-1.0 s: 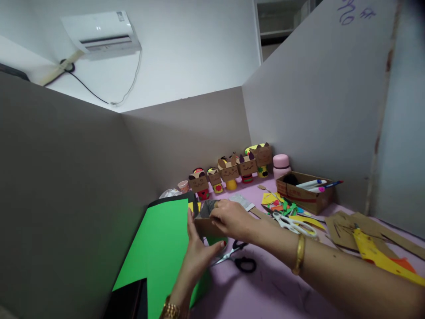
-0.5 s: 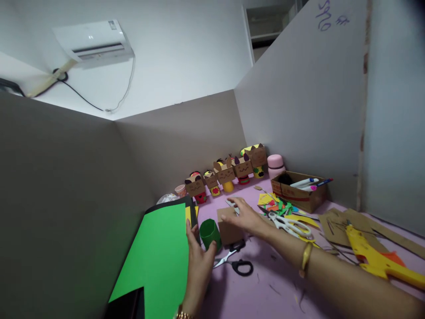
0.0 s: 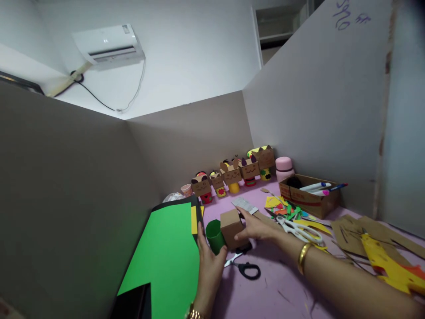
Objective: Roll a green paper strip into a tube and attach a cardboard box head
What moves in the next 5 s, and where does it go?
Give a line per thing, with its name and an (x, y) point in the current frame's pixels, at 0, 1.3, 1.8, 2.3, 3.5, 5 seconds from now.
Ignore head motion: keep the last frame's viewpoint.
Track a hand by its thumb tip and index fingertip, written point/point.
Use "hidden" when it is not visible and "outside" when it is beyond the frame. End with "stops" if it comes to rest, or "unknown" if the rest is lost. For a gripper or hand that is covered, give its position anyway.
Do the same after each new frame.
small open cardboard box: (233, 229) (211, 226) (213, 224) (215, 225) (219, 217) (214, 215)
green paper tube: hidden (218, 248) (218, 248) (218, 248) (216, 242) (220, 237)
right hand: (234, 233)/(231, 211) (223, 251)/(220, 213) (226, 242)/(220, 208) (221, 241)/(221, 209) (224, 220)/(221, 206) (219, 220)/(217, 203)

